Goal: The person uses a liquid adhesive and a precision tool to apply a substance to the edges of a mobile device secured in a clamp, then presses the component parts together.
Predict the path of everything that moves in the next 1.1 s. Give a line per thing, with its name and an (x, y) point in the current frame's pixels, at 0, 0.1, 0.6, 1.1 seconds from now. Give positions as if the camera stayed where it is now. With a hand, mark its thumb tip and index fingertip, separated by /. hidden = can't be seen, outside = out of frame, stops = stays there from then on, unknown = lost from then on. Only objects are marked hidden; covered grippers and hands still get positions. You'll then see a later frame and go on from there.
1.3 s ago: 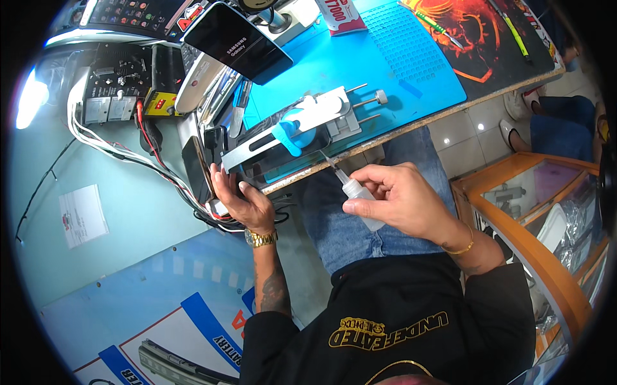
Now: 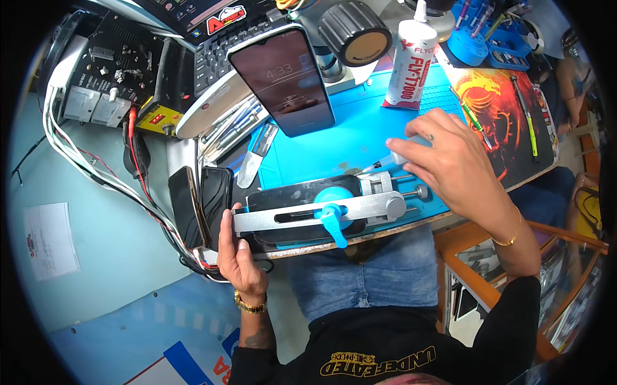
small clear squeeze bottle with needle tip: (401, 157) (400, 156) (404, 156) (480, 115)
left hand: (240, 245)/(225, 208) (240, 245)/(225, 209) (242, 243)/(222, 207) (307, 255)/(300, 250)
right hand: (411, 168)/(397, 144) (410, 166)/(399, 145) (412, 166)/(403, 144) (471, 122)/(481, 104)

